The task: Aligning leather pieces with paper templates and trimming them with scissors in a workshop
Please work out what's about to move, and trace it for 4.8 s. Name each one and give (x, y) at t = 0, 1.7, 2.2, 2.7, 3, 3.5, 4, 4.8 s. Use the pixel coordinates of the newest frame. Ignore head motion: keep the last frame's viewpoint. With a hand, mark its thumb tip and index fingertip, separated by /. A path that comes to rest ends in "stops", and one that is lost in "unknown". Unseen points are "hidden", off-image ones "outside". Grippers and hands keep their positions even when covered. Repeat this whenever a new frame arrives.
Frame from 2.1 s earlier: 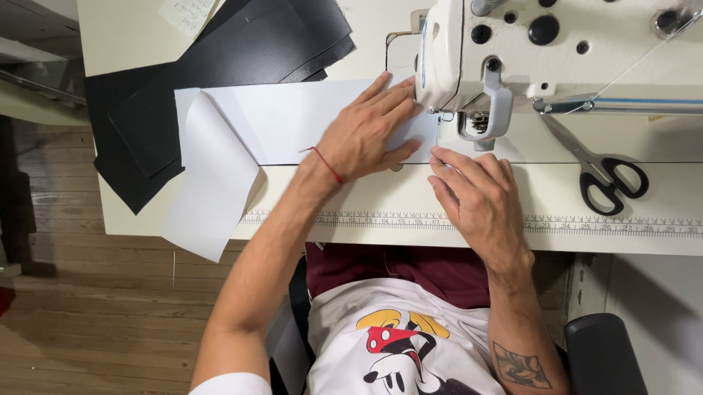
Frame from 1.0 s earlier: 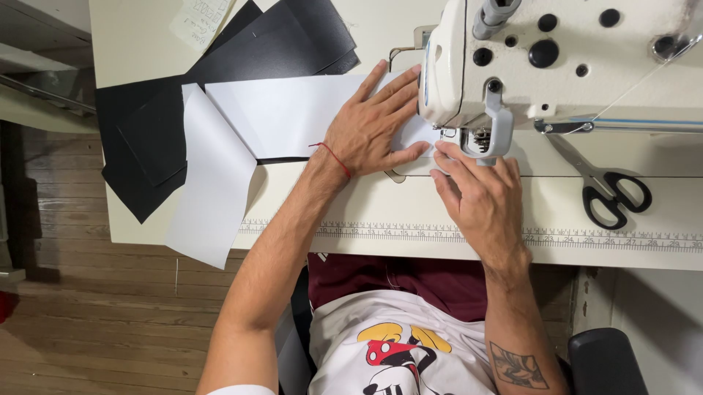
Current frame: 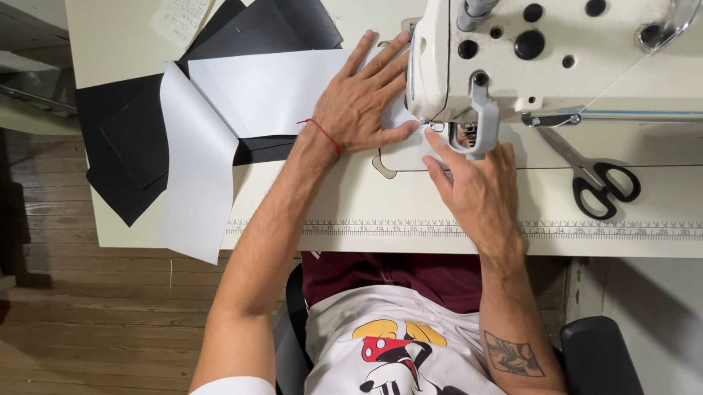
black and white leather strip: (288, 97) (274, 86) (273, 93) (259, 123) (272, 113) (233, 144) (81, 175) (118, 127)
black-handled scissors: (590, 173) (590, 173) (590, 173) (589, 187) (589, 190) (432, 273) (353, 129) (323, 131)
left hand: (420, 122)/(424, 62) (415, 108)/(425, 33) (416, 111)/(428, 39) (417, 69)/(418, 26) (400, 36)/(389, 34) (342, 12)/(322, 16) (271, 19)/(260, 26) outside/(260, 0)
right hand: (426, 161)/(430, 132) (665, 193)/outside (672, 191)/outside (603, 206)/(610, 188) (592, 210)/(615, 175) (443, 273)/(412, 259) (365, 129)/(344, 136) (343, 119)/(316, 146)

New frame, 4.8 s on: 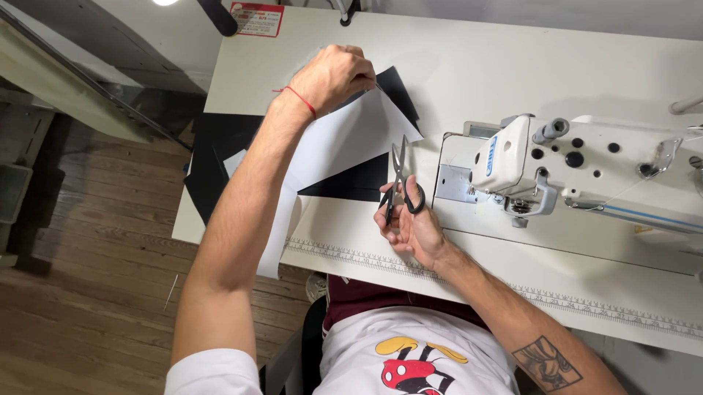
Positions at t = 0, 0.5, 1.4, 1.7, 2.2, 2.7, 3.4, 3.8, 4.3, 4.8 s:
black and white leather strip: (319, 148) (326, 152) (363, 136) (363, 136) (294, 154) (219, 218) (228, 242) (300, 219) (310, 217) (353, 222)
black-handled scissors: (400, 183) (379, 136) (412, 246) (558, 262) (594, 252) stops
left hand: (371, 80)/(368, 87) (378, 77)/(371, 78) outside (416, 31)/(402, 30) (239, 194)/(220, 189) (211, 262)/(214, 245) (192, 144)/(183, 118) (410, 246)/(413, 209) (410, 247)/(412, 206) (439, 234)/(443, 212)
right hand: (414, 178)/(382, 194) (393, 135)/(356, 148) (409, 262)/(404, 243) (548, 282)/(546, 240) (523, 273)/(523, 242) (268, 231)/(231, 171) (533, 280)/(502, 256) (561, 279)/(550, 260) (413, 263)/(411, 233) (442, 262)/(451, 232)

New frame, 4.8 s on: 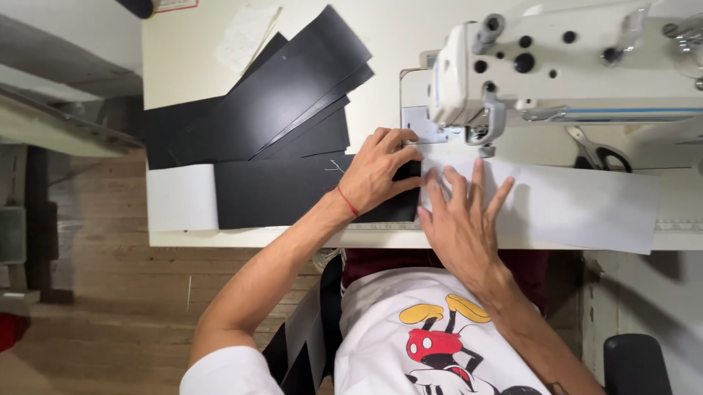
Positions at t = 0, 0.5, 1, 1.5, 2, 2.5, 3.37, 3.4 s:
black and white leather strip: (319, 191) (320, 189) (332, 181) (338, 173) (334, 175) (339, 165) (340, 158) (340, 158)
left hand: (420, 183)/(419, 159) (421, 201)/(421, 168) (436, 176)/(437, 129) (409, 203)/(419, 164) (438, 195)/(437, 150) (438, 187)/(441, 142) (437, 181)/(442, 138) (437, 180)/(442, 138)
right hand: (427, 212)/(431, 178) (425, 205)/(428, 168) (440, 203)/(441, 164) (438, 197)/(438, 158) (435, 197)/(438, 160) (435, 189)/(448, 149) stops

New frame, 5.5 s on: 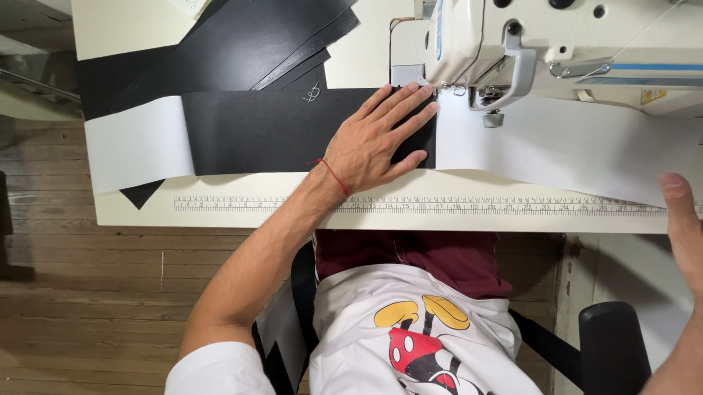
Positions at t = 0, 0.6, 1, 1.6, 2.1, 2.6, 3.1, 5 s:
black and white leather strip: (310, 132) (306, 124) (311, 123) (313, 115) (315, 106) (314, 93) (313, 90) (311, 61)
left hand: (426, 153)/(438, 103) (430, 151)/(436, 99) (431, 148)/(436, 96) (430, 140)/(433, 87) (431, 130)/(427, 84) (432, 112)/(432, 63) (430, 108)/(429, 58) (433, 79)/(437, 23)

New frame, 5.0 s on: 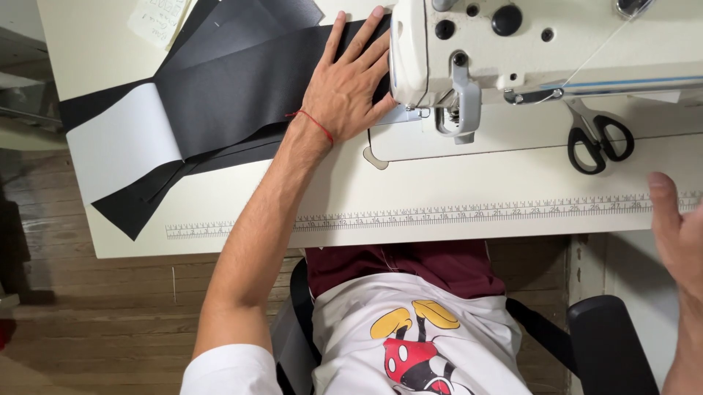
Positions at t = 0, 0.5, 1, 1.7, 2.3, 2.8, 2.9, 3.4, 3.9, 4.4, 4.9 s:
black and white leather strip: (280, 86) (275, 81) (272, 82) (263, 91) (234, 101) (216, 108) (212, 105) (213, 114) (210, 109) (226, 99) (215, 98)
black-handled scissors: (591, 127) (591, 127) (591, 127) (574, 173) (340, 133) (300, 138) (302, 136) (260, 88) (274, 116) (540, 209) (593, 181)
left hand: (408, 88)/(409, 30) (406, 86)/(409, 28) (401, 87)/(398, 53) (381, 12)/(363, 6) (281, 16)/(270, 36) outside/(258, 20) outside/(245, 6) outside/(249, 11) outside (278, 20)/(276, 25) outside

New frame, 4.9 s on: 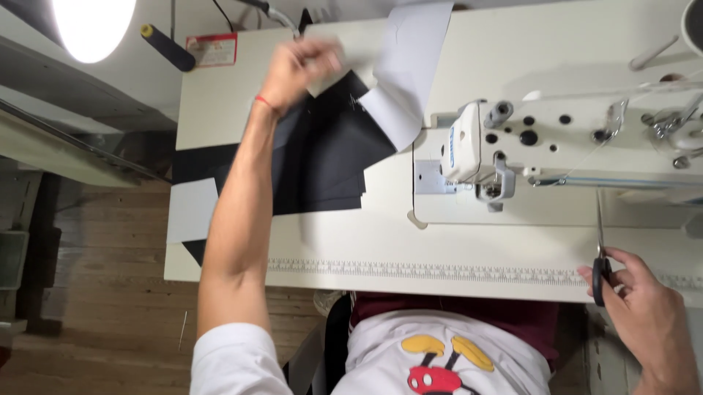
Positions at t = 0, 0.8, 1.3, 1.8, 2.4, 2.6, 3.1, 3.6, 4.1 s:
black and white leather strip: (302, 159) (307, 164) (347, 195) (257, 173) (346, 251) (348, 246) (351, 247) (352, 233) (353, 217)
black-handled scissors: (601, 255) (601, 225) stops
left hand: (339, 63)/(339, 48) (378, 98)/(352, 98) (320, 206)/(289, 203) unknown
right hand: (583, 276)/(602, 259) (555, 258)/(557, 239) (287, 265)/(305, 216) (344, 254)/(347, 230) (457, 237)/(488, 215) (466, 219)/(480, 194) (433, 261)/(446, 231) (445, 253)/(446, 220) (442, 240)/(451, 201)

